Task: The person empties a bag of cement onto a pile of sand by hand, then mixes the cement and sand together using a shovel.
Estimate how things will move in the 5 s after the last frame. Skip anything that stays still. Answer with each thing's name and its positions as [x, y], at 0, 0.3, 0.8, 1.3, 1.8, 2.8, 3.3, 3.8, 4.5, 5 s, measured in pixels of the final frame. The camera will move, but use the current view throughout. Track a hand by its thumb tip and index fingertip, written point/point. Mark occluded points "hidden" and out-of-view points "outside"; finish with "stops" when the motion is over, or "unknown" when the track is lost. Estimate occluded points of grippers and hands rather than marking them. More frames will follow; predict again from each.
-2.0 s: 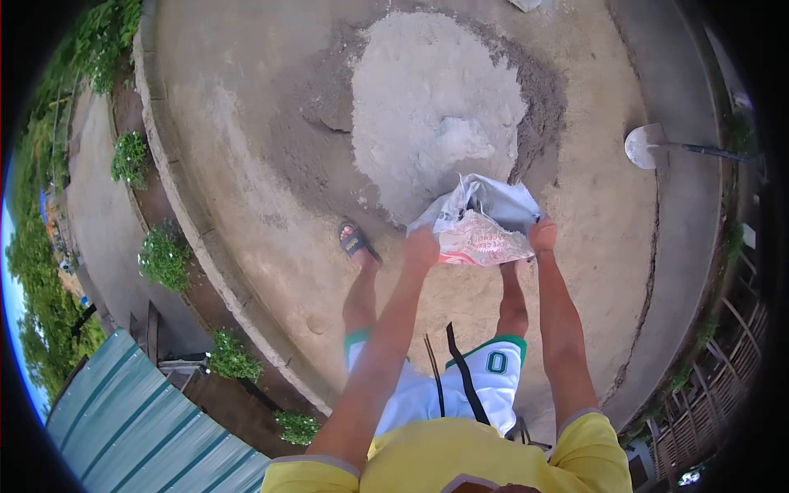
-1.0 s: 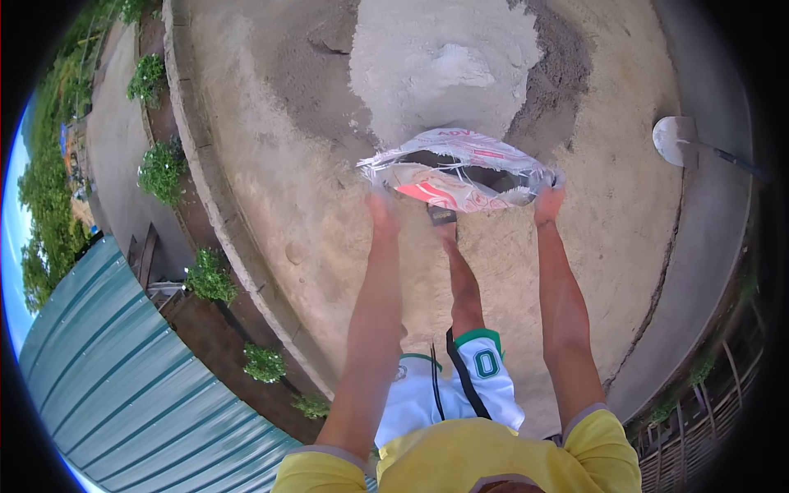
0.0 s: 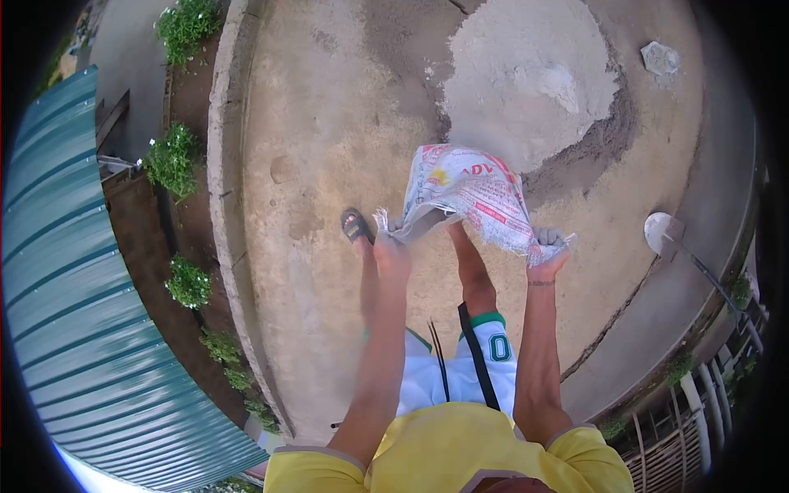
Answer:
red and white cement bag: [464, 191] [413, 211] [378, 210] [388, 199] [450, 114] [436, 127] [491, 108] [569, 124] [584, 156] [585, 160]
left hand: [388, 221]/[394, 225] [341, 257]/[345, 260] [341, 261]/[349, 258] [329, 213]/[341, 214] [372, 118]/[365, 106] [382, 130]/[376, 122] [423, 90]/[399, 104] [495, 93]/[474, 112] [534, 110]/[506, 123] [522, 107]/[494, 128]
right hand: [563, 230]/[555, 244] [505, 225]/[504, 238] [428, 215]/[427, 223] [461, 210]/[461, 219] [503, 188]/[505, 184] [445, 173]/[450, 176] [547, 139]/[548, 158] [647, 134]/[644, 153] [656, 203]/[651, 217] [668, 216]/[655, 231]

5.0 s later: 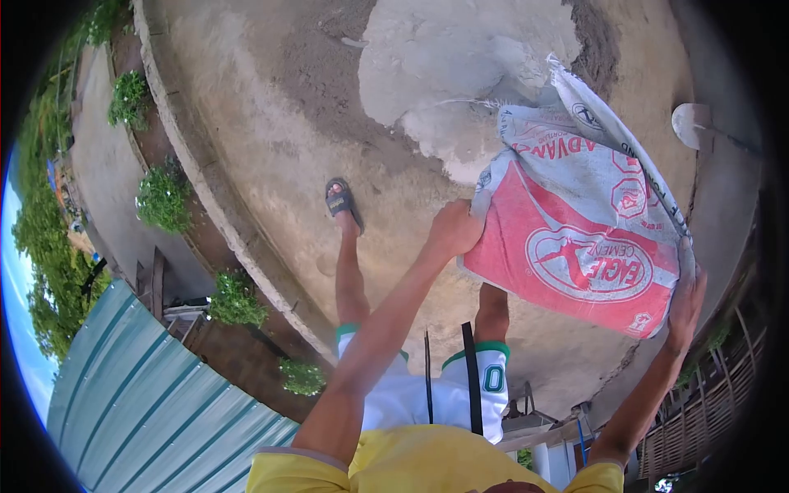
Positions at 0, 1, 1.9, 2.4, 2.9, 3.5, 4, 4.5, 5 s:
red and white cement bag: [579, 216] [605, 219] [449, 187] [436, 185] [436, 186] [444, 201] [415, 230] [368, 292] [403, 341]
left hand: [486, 192]/[472, 217] [501, 209]/[482, 225] [391, 188]/[382, 195] [399, 165]/[389, 159] [411, 139]/[403, 138] [394, 216]/[386, 217] [337, 294]/[340, 289] [368, 374]/[375, 376] [416, 404]/[420, 401]
right hand: [690, 248]/[680, 252] [714, 251]/[701, 243] [491, 241]/[486, 245] [473, 196]/[487, 192] [498, 187]/[499, 189] [502, 220]/[500, 221] [451, 282]/[449, 274] [353, 334]/[357, 329] [373, 365]/[376, 360]

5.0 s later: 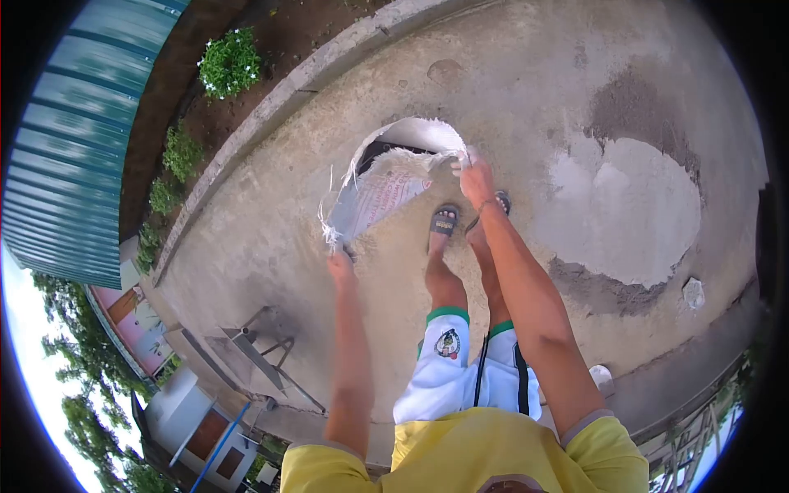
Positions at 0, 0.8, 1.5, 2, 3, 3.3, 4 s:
red and white cement bag: [388, 182] [407, 185] stops
metal shovel with black handle: [602, 380] [602, 380] [602, 380] [602, 380] [602, 380] [606, 438] outside
left hand: [339, 244]/[347, 246] [234, 305]/[246, 280] [414, 391]/[411, 380] [669, 433]/[673, 421] [657, 487]/[661, 483] [581, 430]/[577, 425] [624, 425]/[618, 413]
right hand: [459, 162]/[455, 164] outside [495, 448]/[497, 447] [463, 465]/[463, 465] [610, 481]/[610, 482] [610, 477]/[611, 477] outside

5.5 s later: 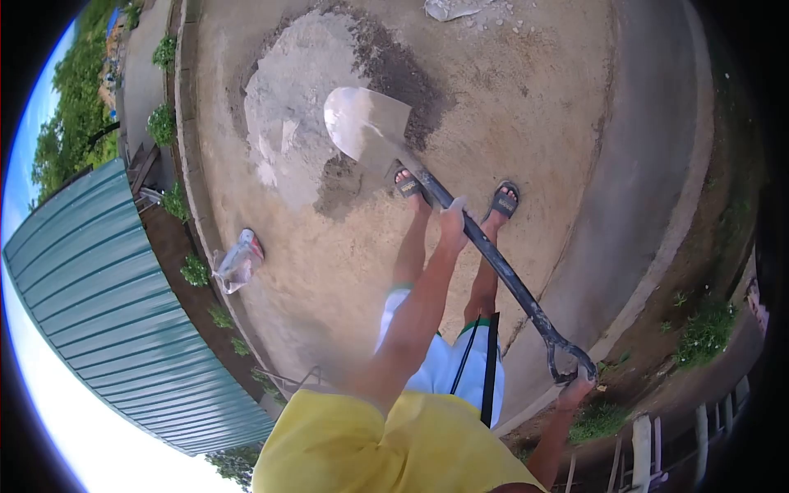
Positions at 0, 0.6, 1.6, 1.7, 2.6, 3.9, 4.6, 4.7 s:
metal shovel with black handle: [462, 222] [464, 184] [544, 236] [525, 236] [444, 195] [488, 175] [438, 175] [413, 178]
left hand: [465, 198]/[464, 201] [450, 139]/[448, 143] [544, 217]/[542, 222] [516, 202]/[515, 207] [457, 160]/[458, 165] [489, 140]/[489, 143] [418, 129]/[415, 133] [382, 121]/[381, 129]
right hand: [584, 363]/[580, 367] [558, 266]/[553, 270] [612, 393]/[612, 391] [597, 363]/[596, 363] [544, 328]/[546, 321] [597, 314]/[590, 311] [575, 255]/[575, 259] [567, 245]/[574, 242]

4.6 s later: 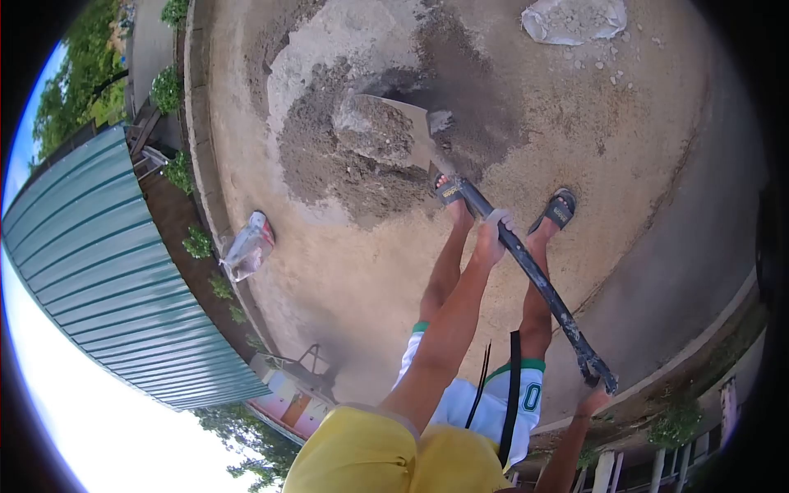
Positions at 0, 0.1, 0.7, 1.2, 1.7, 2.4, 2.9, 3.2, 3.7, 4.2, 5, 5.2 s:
metal shovel with black handle: [491, 218] [475, 228] [595, 220] [507, 137] [474, 145] [611, 164] [608, 163] [645, 98] outside [476, 10] [503, 20] [455, 17]
left hand: [505, 207]/[502, 212] [478, 207]/[475, 219] [608, 224]/[605, 229] [510, 117]/[510, 121] [489, 123]/[484, 128] [616, 174]/[590, 155] [622, 173]/[620, 176] [659, 91]/[660, 97] outside outside [507, 2]/[511, 4] outside
right hand: [605, 368]/[603, 367] [605, 378]/[611, 373] [591, 403]/[594, 399] [606, 325]/[610, 317] [631, 305]/[629, 306] [628, 354]/[622, 366] [652, 370]/[647, 372] [726, 333]/[723, 328] unknown

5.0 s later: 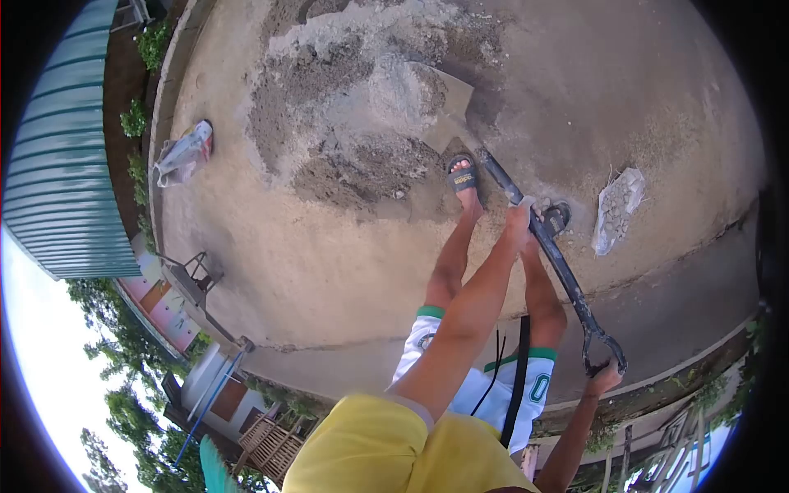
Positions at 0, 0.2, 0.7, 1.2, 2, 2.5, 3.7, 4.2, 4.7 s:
metal shovel with black handle: [518, 200] [487, 205] [564, 139] [597, 92] [569, 73] [549, 87] [649, 27] outside outside
left hand: [533, 198]/[533, 204] [514, 207]/[512, 219] [580, 117]/[580, 126] [594, 76]/[597, 83] [581, 50]/[582, 56] [542, 75]/[545, 80] [650, 14]/[651, 17] outside outside
right hand: [616, 357]/[611, 360] [625, 365]/[626, 356] [692, 319]/[688, 321] [729, 246]/[725, 257] [734, 235]/[729, 231] [716, 192]/[716, 205] unknown

